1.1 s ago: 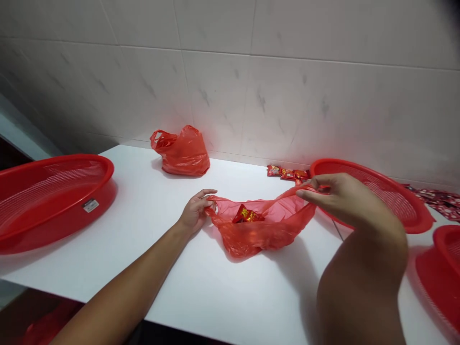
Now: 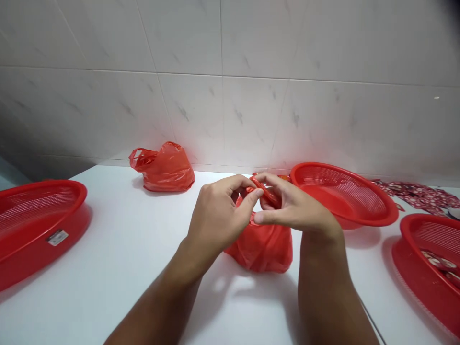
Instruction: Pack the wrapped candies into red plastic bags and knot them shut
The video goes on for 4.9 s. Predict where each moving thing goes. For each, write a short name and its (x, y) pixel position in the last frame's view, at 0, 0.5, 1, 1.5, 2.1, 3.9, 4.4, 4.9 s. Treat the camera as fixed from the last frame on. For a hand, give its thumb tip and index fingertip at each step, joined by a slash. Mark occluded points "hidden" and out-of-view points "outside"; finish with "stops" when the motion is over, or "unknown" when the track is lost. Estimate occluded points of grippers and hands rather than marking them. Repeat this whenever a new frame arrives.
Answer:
red plastic bag: (262, 243) (254, 247) (262, 230) (245, 237) (242, 215) hidden hidden hidden
left hand: (258, 192)/(259, 196) (259, 201)/(262, 190) (265, 223)/(267, 192) (253, 189)/(261, 183) (225, 186)/(226, 191) unknown
right hand: (253, 223)/(250, 195) (248, 200)/(260, 217) (259, 190)/(259, 208) (268, 195)/(254, 201) (266, 190)/(259, 192) (271, 247)/(260, 231) (306, 234)/(291, 217) (303, 226)/(290, 213)

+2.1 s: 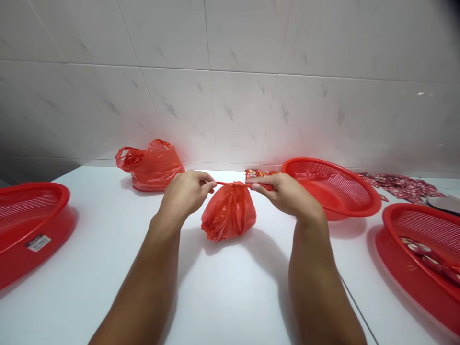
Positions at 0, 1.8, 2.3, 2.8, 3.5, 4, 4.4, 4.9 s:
red plastic bag stuffed with bags: (154, 167) (154, 167) (154, 167) (154, 167) (153, 172) (211, 192) (213, 193) (206, 196)
right hand: (252, 187)/(246, 189) (252, 242)/(243, 226) (284, 228)/(273, 212) (283, 220)/(272, 208) (234, 218)/(240, 204) (234, 216)/(245, 194) (245, 216)/(244, 214) (245, 221)/(245, 218)

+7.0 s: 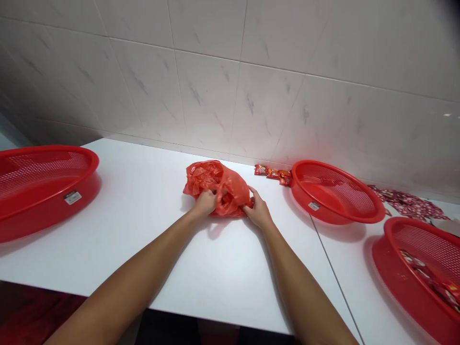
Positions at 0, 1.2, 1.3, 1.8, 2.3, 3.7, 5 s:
red plastic bag stuffed with bags: (219, 188) (181, 151) stops
red plastic bag: hidden (226, 232) (222, 228) (237, 212) (225, 187) (255, 185) (232, 198)
red plastic bag: hidden hidden hidden (243, 233) (172, 188) stops
right hand: (243, 206)/(245, 190) (242, 210)/(239, 199) (244, 207)/(241, 200) (260, 196)/(257, 189) (271, 193)/(272, 188) (285, 191)/(282, 181) (221, 221)/(221, 223)

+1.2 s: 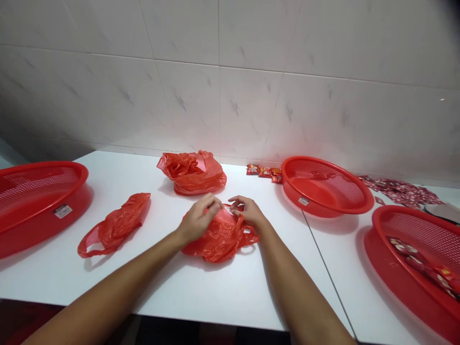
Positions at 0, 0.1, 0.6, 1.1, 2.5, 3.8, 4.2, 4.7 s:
red plastic bag: (216, 235) (214, 231) (228, 214) (214, 190) (245, 186) (222, 200) (231, 215) (231, 244)
red plastic bag: hidden hidden (236, 234) (163, 196) stops
left hand: (223, 208)/(225, 212) (212, 186)/(215, 196) (222, 229)/(224, 211) (199, 188)/(197, 186) (207, 199)/(205, 210) (211, 216)/(208, 211) (216, 216)/(216, 209) (217, 251)/(218, 229)
right hand: (232, 212)/(230, 201) (235, 209)/(232, 202) (250, 196)/(246, 190) (260, 193)/(262, 188) (273, 190)/(271, 180) (209, 224)/(210, 226) (238, 225)/(242, 213) (246, 269)/(241, 220)

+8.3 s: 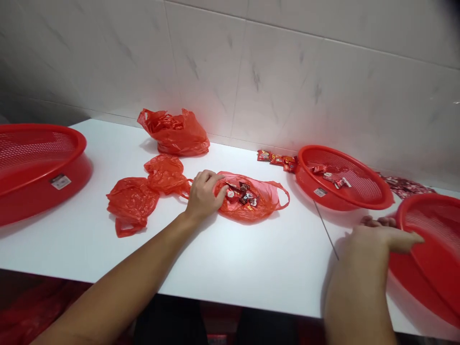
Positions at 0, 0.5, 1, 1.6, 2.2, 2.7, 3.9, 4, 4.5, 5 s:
red plastic bag: (248, 197) (245, 198) (247, 193) (253, 191) (269, 178) (279, 186) (264, 200) (262, 204) (268, 196) (259, 193)
large red plastic colander basket: (430, 251) (425, 242) stops
left hand: (225, 186)/(225, 177) (209, 184)/(209, 178) (188, 170)/(185, 155) (192, 160)/(191, 166) (222, 117)/(219, 122) (263, 130)/(255, 132) (269, 179)/(282, 165) (266, 173)/(276, 162) (277, 159)/(275, 170) (247, 166)/(242, 167)
right hand: (426, 232)/(397, 231) (318, 189)/(321, 197) (315, 190)/(311, 192) (306, 140)/(294, 135) (330, 142)/(319, 127) (291, 147)/(286, 124) (277, 178)/(268, 176) (278, 177)/(266, 175) (278, 161)/(261, 152) (279, 168)/(277, 174)

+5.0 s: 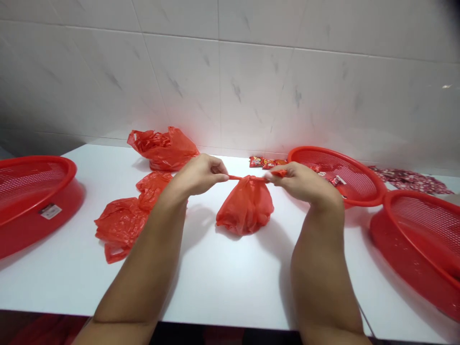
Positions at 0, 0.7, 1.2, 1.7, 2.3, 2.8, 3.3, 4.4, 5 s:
red plastic bag: (245, 206) (236, 221) (267, 231) hidden hidden hidden hidden hidden hidden
red plastic bag: (152, 189) (152, 189) (152, 189) (152, 189) (152, 189) (195, 200) (250, 217) (306, 221) (247, 220)
left hand: (231, 180)/(226, 181) (253, 170)/(248, 166) (284, 220)/(271, 215) unknown
right hand: (262, 179)/(262, 184) (235, 182)/(243, 199) (283, 179)/(269, 203) (351, 191)/(316, 193) (285, 191)/(269, 186) (287, 190)/(271, 187) (245, 195)/(242, 194) (311, 172)/(296, 167) (250, 215)/(244, 215)

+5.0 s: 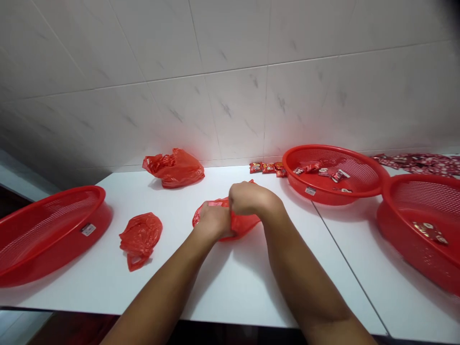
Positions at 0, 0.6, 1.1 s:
left hand: (236, 237)/(230, 228) (239, 250)/(234, 219) (238, 221)/(227, 227)
right hand: (242, 216)/(237, 217) (248, 194)/(248, 193) unknown

